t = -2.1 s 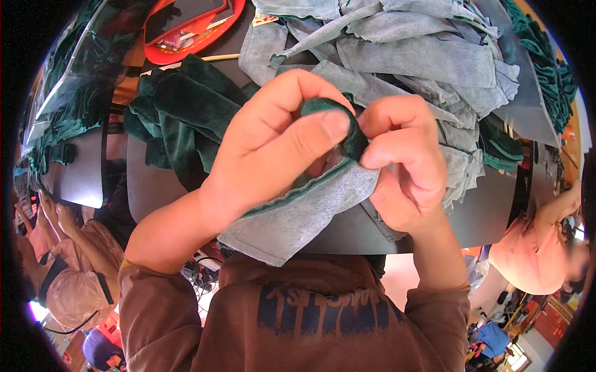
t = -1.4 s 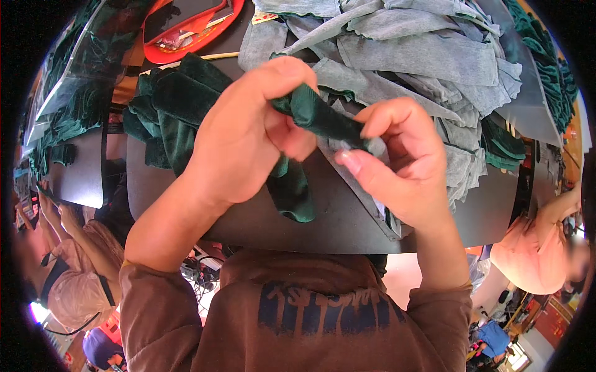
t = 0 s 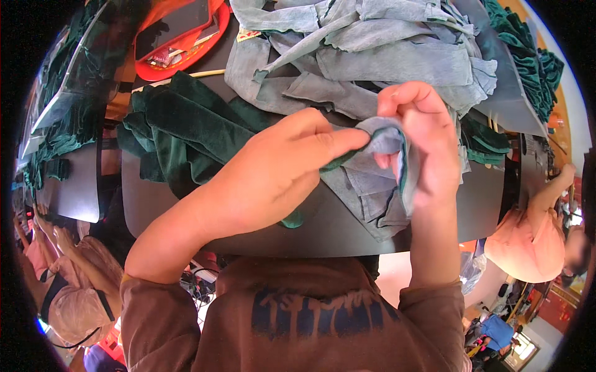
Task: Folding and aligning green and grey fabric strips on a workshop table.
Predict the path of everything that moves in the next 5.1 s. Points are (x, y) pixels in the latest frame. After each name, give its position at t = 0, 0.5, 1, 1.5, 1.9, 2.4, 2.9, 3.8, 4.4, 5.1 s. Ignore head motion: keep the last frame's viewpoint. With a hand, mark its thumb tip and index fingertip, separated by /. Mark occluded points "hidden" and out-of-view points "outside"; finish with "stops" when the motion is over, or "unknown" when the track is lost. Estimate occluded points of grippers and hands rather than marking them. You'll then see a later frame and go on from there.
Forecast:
green velvet strip with grey backing: (380, 138) (386, 123) (382, 121) (367, 106) (374, 143) (387, 144) (375, 122) (378, 138) (368, 133) (344, 135)
left hand: (308, 160)/(359, 140) (314, 159)/(363, 134) (316, 177)/(362, 130) (313, 191)/(346, 104) (310, 261)/(349, 141) (329, 267)/(388, 142) (271, 243)/(361, 112) (357, 241)/(378, 142) (353, 247)/(377, 132) (308, 126)/(329, 127)
right hand: (421, 115)/(394, 95) (408, 108)/(351, 99) (404, 110)/(336, 86) (335, 165)/(350, 162) (330, 209)/(347, 199) (325, 210)/(318, 194) (368, 193)/(349, 160) (355, 159)/(317, 126) (407, 118)/(320, 107) (358, 160)/(339, 90)

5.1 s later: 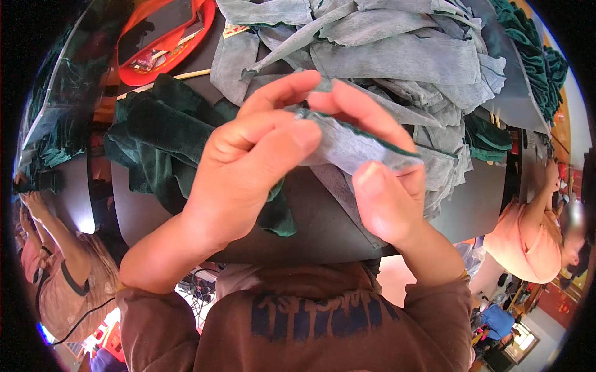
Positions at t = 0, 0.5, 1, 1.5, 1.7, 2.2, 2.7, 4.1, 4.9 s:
green velvet strip with grey backing: (340, 144) (357, 173) (341, 165) (312, 164) (314, 165) (324, 169) (329, 166) (316, 160) (330, 165)
left hand: (299, 136)/(323, 134) (332, 240)/(366, 187) (338, 200)/(361, 168) (330, 197)/(343, 162) (328, 203)/(340, 172) (339, 206)/(346, 171) (326, 186)/(327, 162) (316, 179)/(325, 145) (324, 181)/(332, 145)
right hand: (356, 175)/(333, 92) (356, 211)/(296, 141) (334, 199)/(297, 106) (345, 166)/(319, 140) (344, 170)/(331, 151) (350, 173)/(359, 156) (347, 184)/(364, 170) (344, 167)/(352, 152) (347, 159)/(346, 130)

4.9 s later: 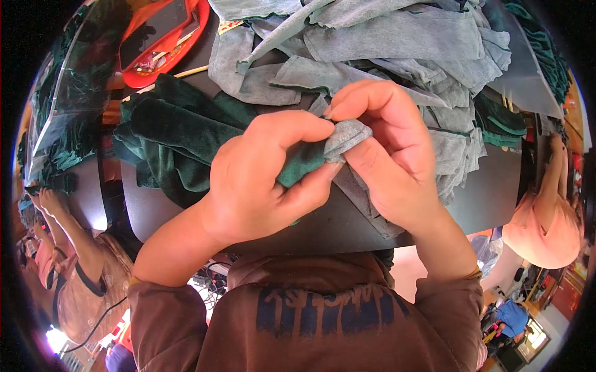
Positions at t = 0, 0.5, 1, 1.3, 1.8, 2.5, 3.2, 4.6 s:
green velvet strip with grey backing: (326, 149) (309, 138) (331, 142) (345, 146) (305, 200) (325, 91) (324, 120) (336, 144)
left hand: (323, 167)/(324, 128) (313, 161)/(297, 113) (305, 170)/(315, 126) (336, 204)/(344, 174) (324, 156)/(320, 112) (230, 63)/(253, 78) (294, 131)/(285, 54) (315, 143)/(312, 114)
right hand: (342, 141)/(339, 111) (342, 164)/(320, 105) (350, 142)/(351, 111) (346, 148)/(357, 121) (330, 154)/(337, 120) (436, 105)/(409, 89) (345, 145)/(349, 122) (352, 154)/(350, 126)

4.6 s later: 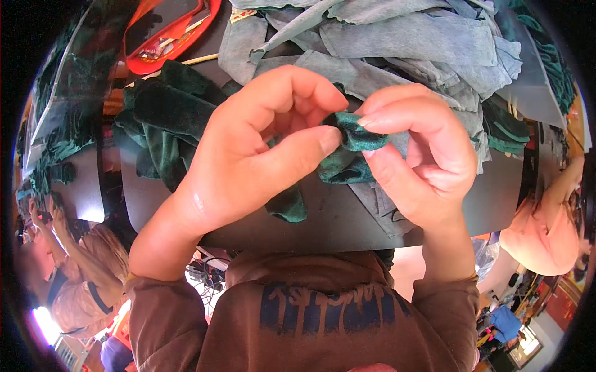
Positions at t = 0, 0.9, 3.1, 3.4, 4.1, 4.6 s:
green velvet strip with grey backing: (352, 141) (356, 128) (170, 110) stops
grey fabric strip with green edge: (386, 145) (386, 145) (386, 145) (386, 145) (386, 145) (389, 125)
left hand: (333, 138)/(331, 109) (332, 148)/(324, 132) (186, 269)/(174, 221) (128, 276)/(111, 217) (186, 200)/(165, 150) outside
right hand: (369, 152)/(370, 124) (361, 145)/(364, 138) unknown

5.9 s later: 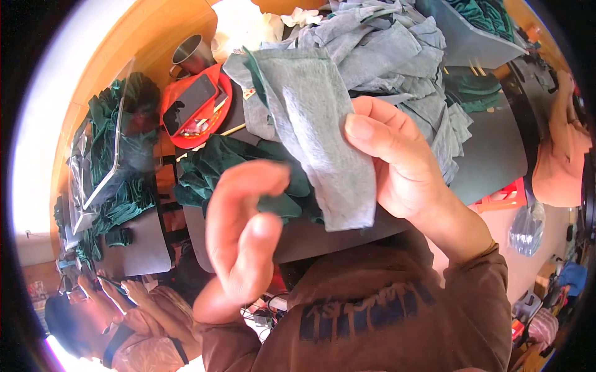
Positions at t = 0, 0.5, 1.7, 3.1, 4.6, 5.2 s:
grey fabric strip with green edge: (317, 135) (285, 132) (294, 131) (280, 134) (296, 127) (295, 131)
left hand: (267, 224)/(271, 190) (284, 149)/(275, 149) (296, 147)/(289, 149) (280, 151)/(277, 147) (295, 161)/(289, 159) (283, 160)/(286, 157)
right hand: (351, 123)/(336, 123) (330, 111)/(319, 98) (306, 138)/(307, 142) (295, 159)/(301, 148) (300, 140)/(305, 140) (300, 138)/(305, 138)

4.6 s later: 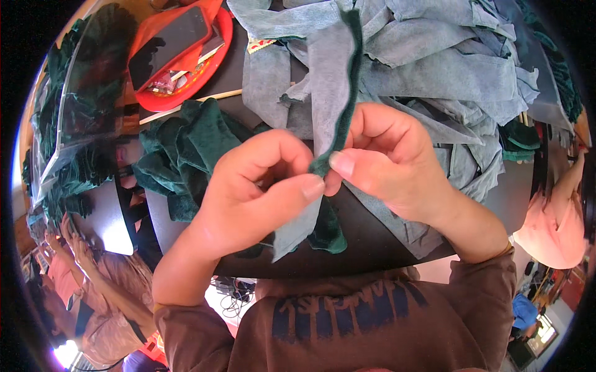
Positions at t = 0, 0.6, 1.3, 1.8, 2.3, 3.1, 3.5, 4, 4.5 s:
grey fabric strip with green edge: (329, 130) (327, 137) (327, 137) (327, 145) (320, 133) (325, 135) (321, 137) (318, 138) (327, 143)
left hand: (317, 185)/(307, 178) (298, 180)/(303, 174) (311, 183)/(307, 173) (305, 188)/(301, 183) (309, 176)/(307, 164) (316, 192)/(304, 188) (318, 197)/(302, 196) (310, 194)/(296, 199) (299, 190)/(287, 190)
right hand: (336, 161)/(341, 159) (339, 161)/(343, 159) (329, 181)/(336, 172) (329, 183)/(341, 184) (324, 179)/(339, 181) (335, 166)/(350, 162) (337, 159)/(348, 157) (336, 154)/(347, 155) (344, 159)/(354, 157)

